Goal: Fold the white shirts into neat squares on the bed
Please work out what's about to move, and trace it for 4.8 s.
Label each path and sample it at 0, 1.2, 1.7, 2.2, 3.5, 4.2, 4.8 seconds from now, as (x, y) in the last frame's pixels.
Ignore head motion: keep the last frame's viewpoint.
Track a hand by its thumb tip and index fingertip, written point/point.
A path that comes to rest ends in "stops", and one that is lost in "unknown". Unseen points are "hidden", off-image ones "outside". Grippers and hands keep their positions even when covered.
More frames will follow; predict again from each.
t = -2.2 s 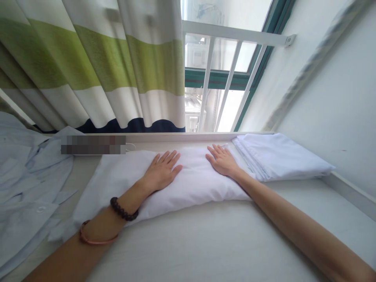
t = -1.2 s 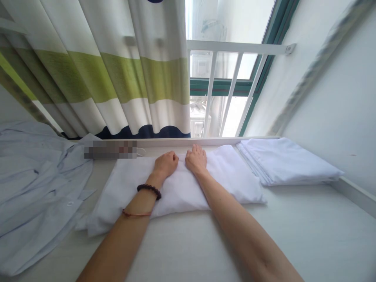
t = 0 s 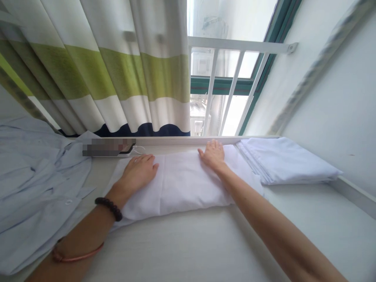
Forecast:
white shirt: (181, 182) (188, 182) (191, 181) (204, 170) (156, 180) (182, 172) (180, 176)
left hand: (157, 165)/(156, 160) (165, 168)/(162, 158) (194, 188)/(193, 171) (181, 176)/(182, 165) (157, 160)/(154, 157) (171, 158)/(172, 151) (155, 165)/(155, 152)
right hand: (201, 149)/(210, 142) (227, 159)/(232, 153) (242, 164)/(237, 163) (246, 143)/(243, 146) (177, 206)/(165, 196) (196, 195)/(179, 197) (194, 194)/(183, 184)

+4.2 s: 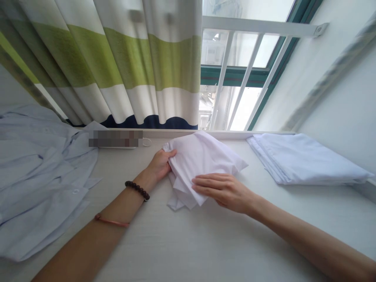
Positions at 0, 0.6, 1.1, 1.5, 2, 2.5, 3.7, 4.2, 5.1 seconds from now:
white shirt: (197, 164) (190, 169) (191, 168) (194, 170) (192, 169) (186, 167) (194, 175) stops
left hand: (179, 150)/(180, 143) (162, 157)/(162, 144) (188, 162)/(184, 151) (186, 151)/(184, 151) (163, 146)/(164, 147) (156, 144)/(156, 147) (183, 154)/(176, 145) (183, 159)/(173, 147) (184, 201)/(188, 164)
right hand: (208, 191)/(190, 191) (206, 190)/(194, 178) (214, 163)/(210, 153) (220, 166)/(214, 158) (203, 137)/(201, 138) (211, 141)/(211, 144) (196, 159)/(201, 148) (203, 155)/(207, 146) (203, 186)/(204, 164)

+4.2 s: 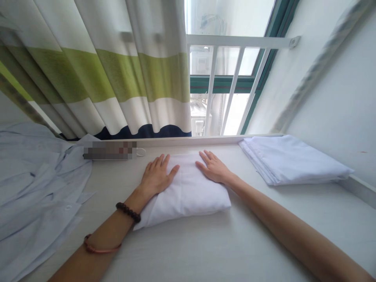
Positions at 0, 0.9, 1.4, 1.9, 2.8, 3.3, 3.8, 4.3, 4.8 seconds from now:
white shirt: (184, 190) (184, 190) (188, 168) (189, 168) (195, 174) (194, 170) stops
left hand: (177, 166)/(167, 156) (177, 209)/(181, 172) (168, 190)/(174, 177) (161, 196)/(167, 195) (149, 192)/(150, 198) (167, 206)/(179, 198) (166, 199)/(169, 202) (170, 193)/(169, 200) (168, 195)/(165, 200)
right hand: (196, 162)/(201, 152) (194, 193)/(197, 171) (220, 190)/(218, 174) (224, 185)/(234, 194) (241, 184)/(250, 191) (238, 188)/(245, 194) (235, 189)/(242, 195) (234, 183)/(238, 191) (231, 180)/(239, 184)

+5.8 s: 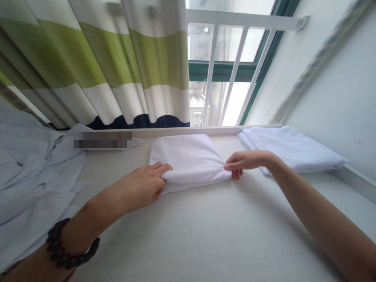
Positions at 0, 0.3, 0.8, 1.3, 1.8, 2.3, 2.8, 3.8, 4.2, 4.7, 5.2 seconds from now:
white shirt: (188, 161) (189, 161) (187, 161) (181, 169) (181, 169) (185, 176) (185, 197) (189, 185) (191, 185) (187, 180) (208, 168)
left hand: (161, 189)/(158, 195) (166, 185)/(170, 178) (179, 183)/(174, 182) (175, 176)/(172, 165) (175, 150)/(169, 142) (172, 153)/(164, 148) (172, 170)/(169, 165) (182, 157)/(180, 150) (192, 164)/(183, 152) (177, 155)/(169, 149) (182, 154)/(178, 146)
right hand: (223, 169)/(235, 177) (218, 163)/(231, 170) (214, 153)/(219, 160) (195, 172)/(195, 160) (190, 147)/(195, 139) (201, 143)/(211, 138) (201, 162)/(202, 158) (211, 164)/(221, 164) (203, 142)/(209, 152) (207, 165)/(209, 165) (225, 142)/(220, 135)

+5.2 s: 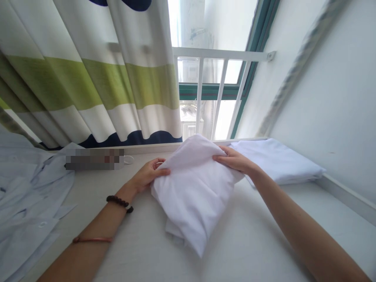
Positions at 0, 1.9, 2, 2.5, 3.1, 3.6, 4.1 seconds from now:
white shirt: (195, 186) (297, 145) (302, 145) (300, 150) (298, 151) (224, 163) (224, 163)
left hand: (172, 172)/(170, 164) (257, 154)/(241, 137) (261, 150)/(250, 135) (276, 157)/(258, 152) (262, 145)/(250, 137) (281, 174)/(254, 148) (237, 170)/(231, 155)
right hand: (213, 159)/(209, 151) (288, 147)/(293, 141) (282, 142)/(283, 134) (274, 146)/(273, 143) (279, 145)/(276, 143) (273, 146)/(271, 139) (255, 149)/(248, 145)

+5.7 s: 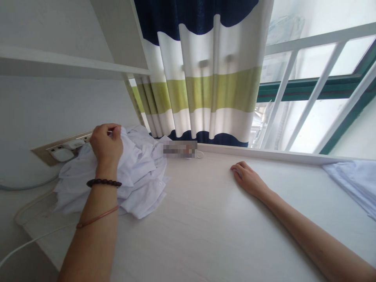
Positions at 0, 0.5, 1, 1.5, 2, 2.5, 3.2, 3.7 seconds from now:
white shirt: (136, 171) (137, 173) (138, 169) (140, 160) (163, 201) (211, 187) (227, 178) (247, 194)
left hand: (121, 133)/(121, 130) (151, 158)/(148, 152) unknown
right hand: (235, 172)/(230, 170) (235, 172)/(231, 170) (235, 172)/(231, 170) (234, 172)/(230, 171) (226, 174)/(223, 171) (257, 145)/(253, 148) (288, 147)/(292, 152) (275, 167)/(269, 150)

